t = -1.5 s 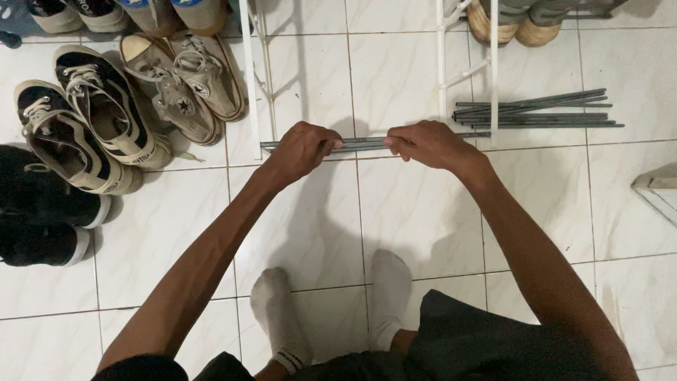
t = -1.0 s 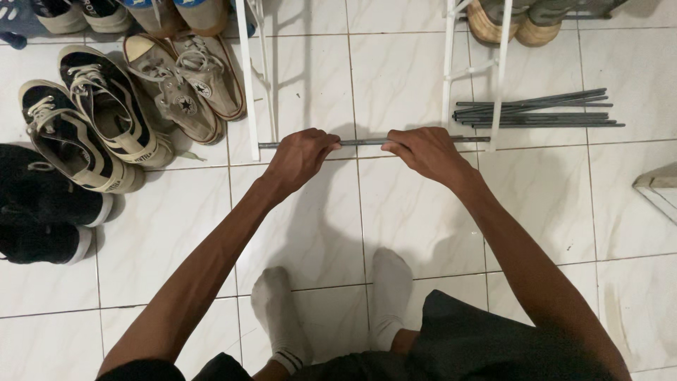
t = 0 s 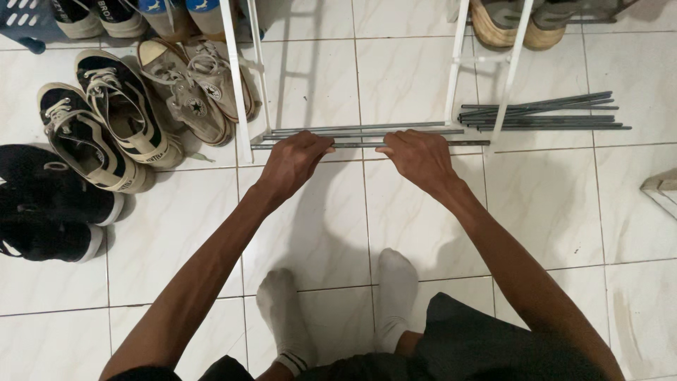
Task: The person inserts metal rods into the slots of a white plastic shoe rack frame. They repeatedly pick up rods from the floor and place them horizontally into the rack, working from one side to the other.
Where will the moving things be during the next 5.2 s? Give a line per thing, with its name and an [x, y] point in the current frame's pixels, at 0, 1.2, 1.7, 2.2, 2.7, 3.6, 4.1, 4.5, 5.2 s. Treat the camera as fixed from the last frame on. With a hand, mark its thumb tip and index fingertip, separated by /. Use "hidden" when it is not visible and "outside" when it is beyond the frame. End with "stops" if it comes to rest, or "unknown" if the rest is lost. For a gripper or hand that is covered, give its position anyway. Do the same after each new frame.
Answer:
white plastic shoe rack frame with metal rods: [363, 134] [361, 115] [358, 117] [360, 123] [361, 111] [364, 102] stops
left hand: [329, 151]/[330, 141] [331, 145]/[331, 136] [330, 144]/[330, 139] [334, 158]/[337, 152] [339, 150]/[337, 148] [335, 146]/[337, 142] [337, 144]/[327, 117] [340, 150]/[305, 112] [332, 141]/[303, 110]
right hand: [379, 150]/[394, 150] [373, 144]/[385, 142] [371, 145]/[383, 144] [377, 156]/[387, 153] [378, 147]/[379, 140] [380, 144]/[375, 139] [394, 138]/[409, 115] [408, 124]/[444, 92] [404, 122]/[440, 90]

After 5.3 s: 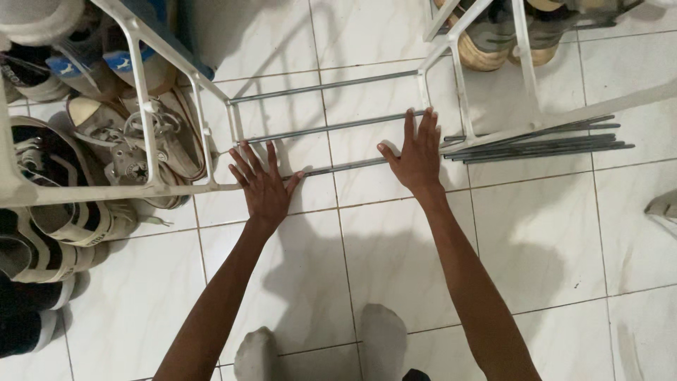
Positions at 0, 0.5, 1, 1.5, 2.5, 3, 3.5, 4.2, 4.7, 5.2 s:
gray metal rod: hidden hidden hidden [595, 177] [577, 173] [520, 183] [385, 167] [346, 134] [363, 131] [380, 131]
left hand: [303, 172]/[267, 142] [355, 170]/[343, 135] [453, 191]/[467, 176] [481, 178]/[492, 161] [475, 182]/[491, 170] [419, 178]/[434, 167] [306, 175]/[323, 159] [264, 168]/[277, 149] [272, 180]/[281, 147] [265, 174]/[278, 147]
right hand: [379, 144]/[413, 109] [411, 161]/[416, 154] [502, 197]/[508, 191] [522, 181]/[524, 167] [520, 185]/[514, 172] [467, 185]/[455, 168] [365, 170]/[357, 154] [329, 143]/[315, 132] [347, 141]/[331, 129] [327, 151]/[323, 135]

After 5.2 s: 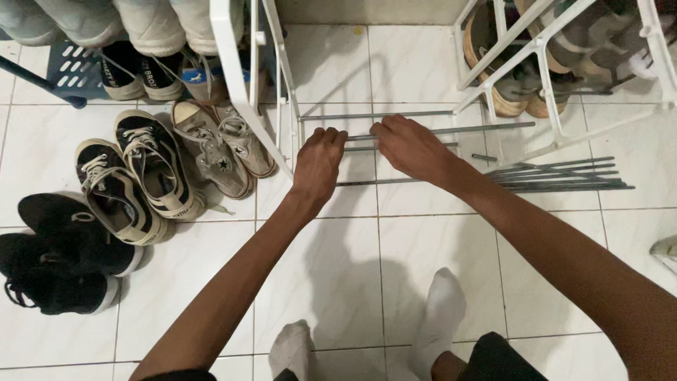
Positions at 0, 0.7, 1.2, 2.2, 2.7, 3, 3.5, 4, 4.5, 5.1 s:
gray metal rod: [425, 132] [384, 109] [374, 85] [368, 71] [367, 70] [370, 73] [369, 81] [372, 77] [372, 83] [362, 76]
left hand: [325, 159]/[341, 139] [295, 143]/[277, 109] [295, 129]/[272, 98] [300, 117]/[273, 88] [308, 122]/[286, 103] [308, 122]/[291, 115] [302, 112]/[260, 81] [301, 118]/[270, 84] [308, 122]/[277, 82] [301, 120]/[272, 80]
right hand: [379, 146]/[378, 134] [327, 109]/[328, 110] [314, 84]/[313, 80] [302, 79]/[301, 76] [300, 78]/[300, 76] [301, 82]/[306, 88] [294, 86]/[293, 79] [294, 82]/[296, 82] [293, 85]/[297, 92] [287, 84]/[286, 79]

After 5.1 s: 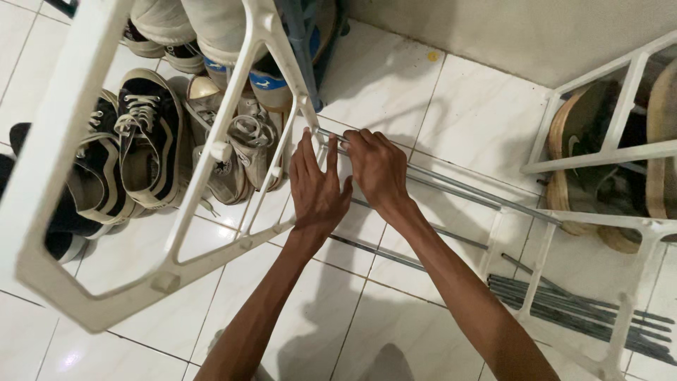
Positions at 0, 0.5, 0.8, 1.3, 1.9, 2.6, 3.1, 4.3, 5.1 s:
gray metal rod: [438, 177] [441, 172] [438, 170] [438, 171] [433, 170] [434, 165] [444, 165] [450, 163] [450, 164]
left hand: [348, 180]/[330, 135] [348, 181]/[334, 135] [350, 180]/[331, 134] [345, 184]/[331, 134] [347, 183]/[332, 136] [347, 186]/[335, 135] [361, 186]/[347, 143] [515, 215]/[551, 190] [551, 206]/[569, 194]
right hand: [346, 146]/[347, 140] [343, 135]/[345, 141] [344, 142]/[349, 135] [343, 138]/[344, 139] [342, 134]/[347, 139] [347, 138]/[350, 140] [363, 146]/[370, 141] [518, 229]/[558, 202] [525, 228]/[558, 204]

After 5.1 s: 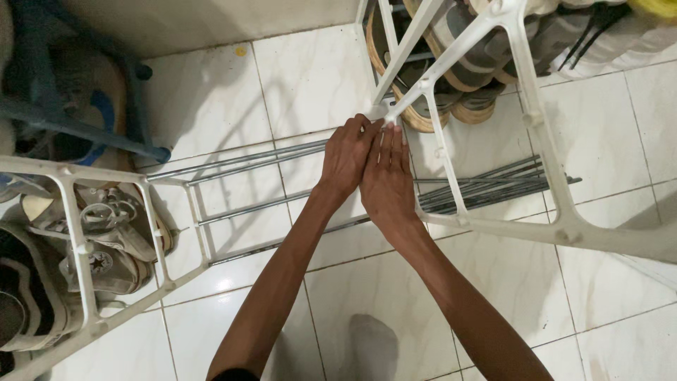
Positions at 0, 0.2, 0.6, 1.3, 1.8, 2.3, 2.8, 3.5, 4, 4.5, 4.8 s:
left hand: [375, 137]/[381, 119] [371, 140]/[379, 122] [367, 137]/[381, 114] [365, 137]/[382, 117] [369, 128]/[369, 121] [371, 126]/[365, 127] [372, 126]/[363, 128] [370, 127]/[363, 128] [338, 137]/[330, 129] [336, 137]/[332, 132] [339, 136]/[334, 133]
right hand: [374, 167]/[383, 131] [366, 168]/[381, 134] [364, 176]/[382, 138] [363, 174]/[382, 139] [367, 171]/[388, 135] [360, 170]/[384, 132] [357, 166]/[375, 134] [364, 163]/[378, 134] [358, 158]/[369, 130] [362, 151]/[349, 121] [358, 139]/[351, 128]

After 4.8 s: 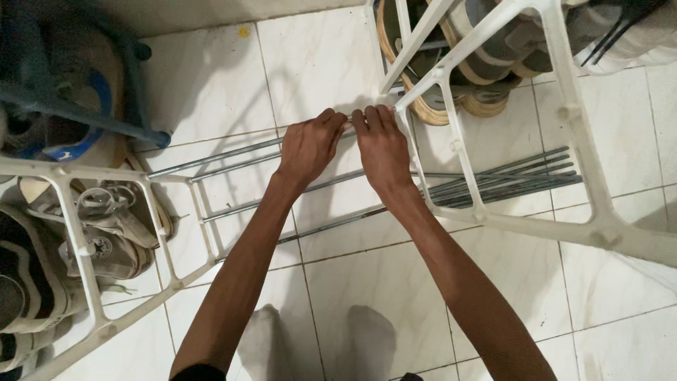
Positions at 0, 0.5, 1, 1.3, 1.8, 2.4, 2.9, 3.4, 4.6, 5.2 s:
white plastic shoe rack frame with metal rods: [309, 188] [309, 188] [309, 188] [309, 188] [309, 188] [309, 188] [309, 188] [309, 188] [275, 204] [267, 180]
gray metal rod: [272, 142] [272, 141] [270, 147] [271, 147] [273, 150] [274, 155] [277, 154] [277, 156] [249, 153] [249, 119]
left hand: [347, 126]/[341, 123] [350, 129]/[351, 113] [367, 127]/[363, 120] [363, 128]/[364, 120] [364, 137]/[364, 122] [372, 124]/[362, 128] [363, 129]/[355, 130] [362, 122]/[355, 136] [279, 147]/[275, 141] [265, 126]/[275, 107]
right hand: [367, 130]/[360, 118] [363, 146]/[381, 120] [358, 168]/[378, 140] [379, 176]/[402, 142] [363, 149]/[383, 121] [358, 150]/[377, 133] [355, 153]/[374, 138] [355, 157]/[372, 147] [315, 148]/[304, 129] [315, 115]/[305, 100]

